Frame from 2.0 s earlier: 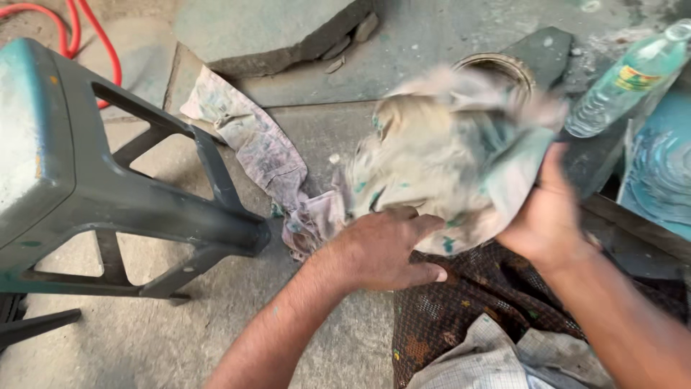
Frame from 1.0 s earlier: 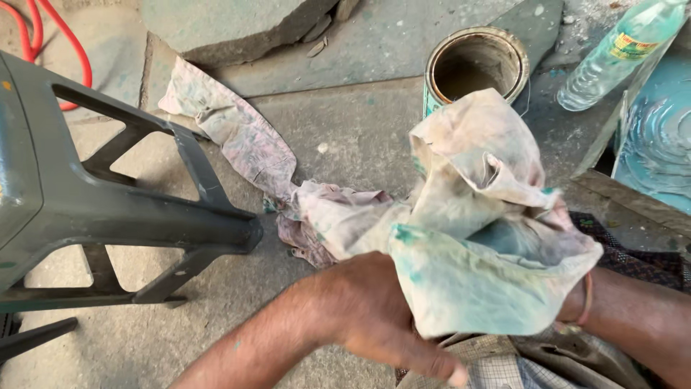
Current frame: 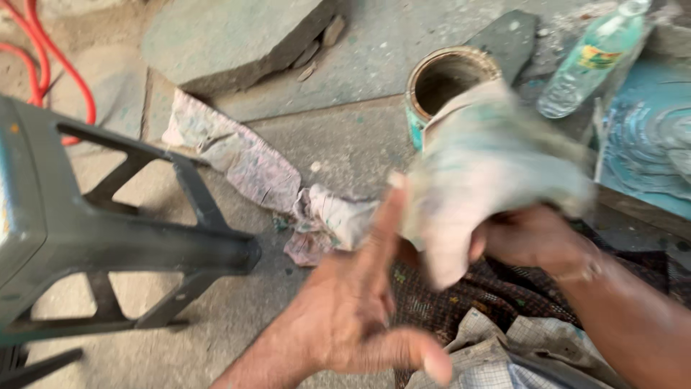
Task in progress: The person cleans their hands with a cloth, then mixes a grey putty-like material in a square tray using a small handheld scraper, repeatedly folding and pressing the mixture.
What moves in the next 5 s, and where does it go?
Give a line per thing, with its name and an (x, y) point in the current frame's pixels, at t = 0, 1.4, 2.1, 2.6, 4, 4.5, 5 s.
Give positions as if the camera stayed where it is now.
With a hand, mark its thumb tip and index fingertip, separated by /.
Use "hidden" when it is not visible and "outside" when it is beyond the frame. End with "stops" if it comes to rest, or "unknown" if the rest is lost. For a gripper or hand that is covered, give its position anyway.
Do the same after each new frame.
paint-stained beige cloth: (486, 173) (434, 178) (410, 179) (422, 171) (405, 221) (391, 193) (367, 160)
left hand: (452, 357)/(392, 178) (304, 228)/(386, 131) (258, 173)/(305, 75) (255, 139)/(295, 59) (348, 158)/(327, 135) (320, 133)/(305, 97) (378, 107)/(363, 60)
right hand: (450, 232)/(432, 221) (402, 241)/(404, 215) (390, 228)/(386, 209) (405, 236)/(400, 215) (365, 181)/(357, 167) (411, 270)/(416, 264) (334, 277)/(314, 196)

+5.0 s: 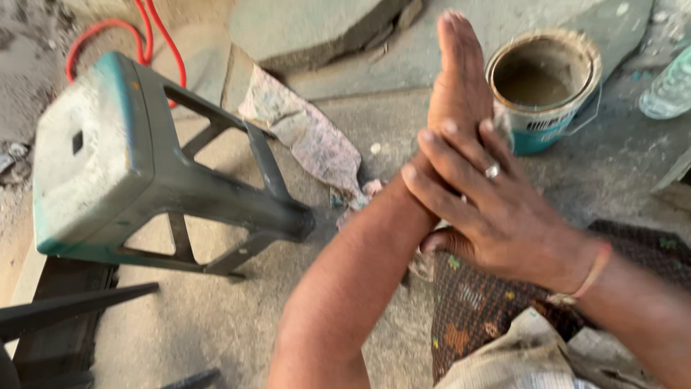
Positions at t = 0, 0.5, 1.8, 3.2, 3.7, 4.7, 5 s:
left hand: (464, 100)/(454, 53) (488, 90)/(476, 45) (544, 175)/(592, 123) (635, 248)/(658, 146) (655, 222)/(678, 198) (676, 288)/(668, 261) (661, 266)/(630, 267)
right hand: (415, 253)/(405, 172) (450, 221)/(457, 187) outside/(620, 96) (660, 188)/(665, 178) (688, 221)/outside (675, 268)/outside (624, 285)/(662, 273)

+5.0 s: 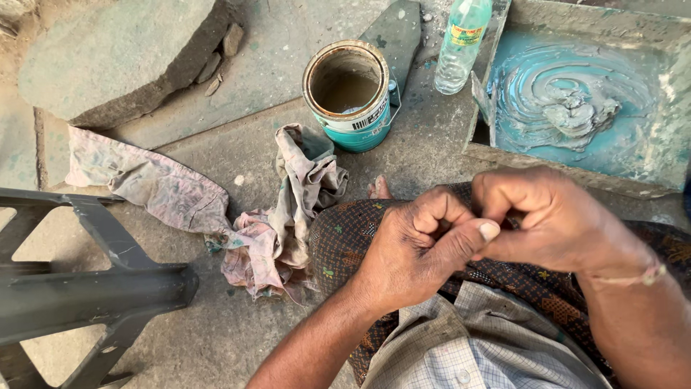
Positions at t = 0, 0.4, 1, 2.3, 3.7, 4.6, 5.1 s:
putty-coated handheld scraper: (480, 99) (480, 99) (480, 99) (550, 89) outside (673, 125) (616, 106)
left hand: (483, 232)/(466, 239) (402, 190)/(440, 193) (434, 213)/(449, 196) (409, 170)/(401, 168) (471, 352)/(452, 334) (649, 181)/(656, 202) (609, 161)/(599, 172)
right hand: (470, 253)/(490, 233) (448, 235)/(431, 196) (447, 227)/(442, 202) (583, 79)/(591, 68) outside (685, 204)/(684, 188) (595, 151)/(607, 149)

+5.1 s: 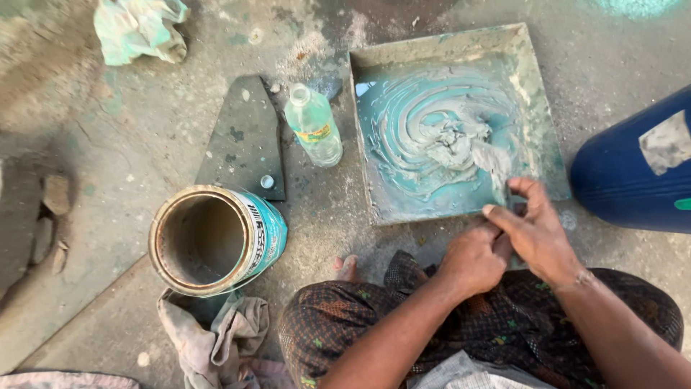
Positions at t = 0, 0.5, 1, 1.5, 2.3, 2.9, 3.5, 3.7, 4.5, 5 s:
putty-coated handheld scraper: (494, 173) (464, 78) (448, 73) (509, 109) (490, 138) (468, 89) (449, 145) (462, 150) (452, 109) (448, 130)
lump of grey putty: (453, 143) (453, 143) (453, 143) (453, 143) (456, 149) (417, 120) (427, 122) (433, 127) (438, 130) (431, 134)
left hand: (508, 232)/(503, 235) (385, 189)/(360, 186) (371, 184)/(366, 195) (374, 184)/(371, 195) (379, 202)/(371, 194) (366, 197)/(363, 194) (375, 198)/(369, 198) (373, 194)/(368, 194) (373, 194)/(372, 195) (373, 187)/(371, 191)
right hand: (492, 206)/(503, 184) (471, 91)/(466, 76) (469, 82)/(466, 82) (485, 108)/(491, 113) (482, 125)/(480, 135) (472, 74)/(461, 86) (456, 168)/(444, 139) (481, 170)/(466, 148) (471, 130)/(461, 109) (456, 141)/(446, 120)

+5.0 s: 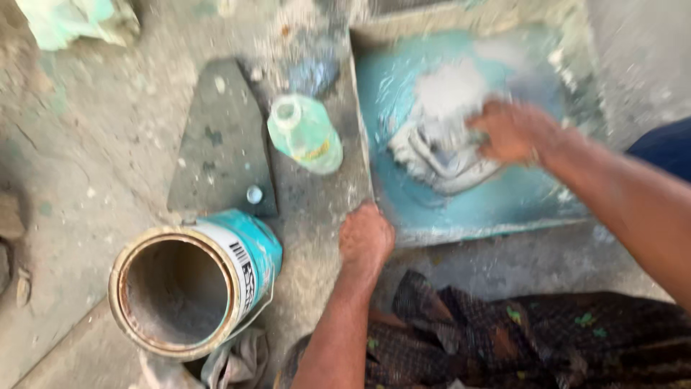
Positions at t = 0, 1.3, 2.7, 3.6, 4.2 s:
putty-coated handheld scraper: (466, 132) (403, 162) (457, 100) (541, 151) (495, 113)
lump of grey putty: (443, 130) (449, 118) (478, 146) (473, 149) (448, 135)
right hand: (476, 148)/(464, 117) (436, 167)/(412, 175) (481, 107)/(458, 86) (528, 140)/(525, 154) (493, 107)/(481, 98)

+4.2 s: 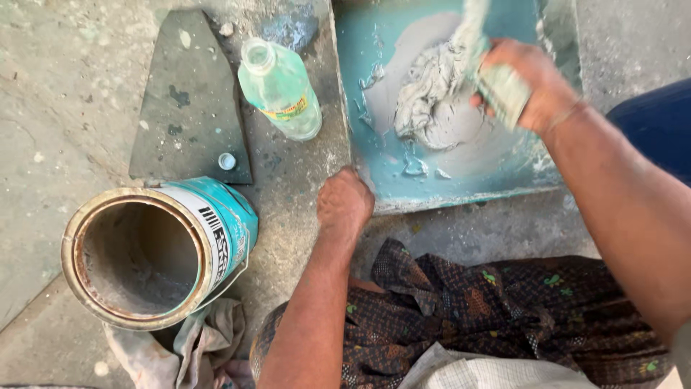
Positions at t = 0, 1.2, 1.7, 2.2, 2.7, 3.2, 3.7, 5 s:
putty-coated handheld scraper: (486, 70) (458, 55) (454, 53) (482, 90) (469, 119) (462, 26) (523, 98) (446, 94)
lump of grey putty: (437, 95) (438, 96) (444, 94) (441, 91) (442, 96) (451, 103) (449, 106) (437, 70)
right hand: (485, 63)/(471, 55) (461, 88)/(455, 58) (471, 81)/(465, 51) (482, 112)/(477, 86) (481, 134)/(474, 111) (476, 35)/(472, 11) (503, 89)/(512, 99) (457, 129)/(451, 93)

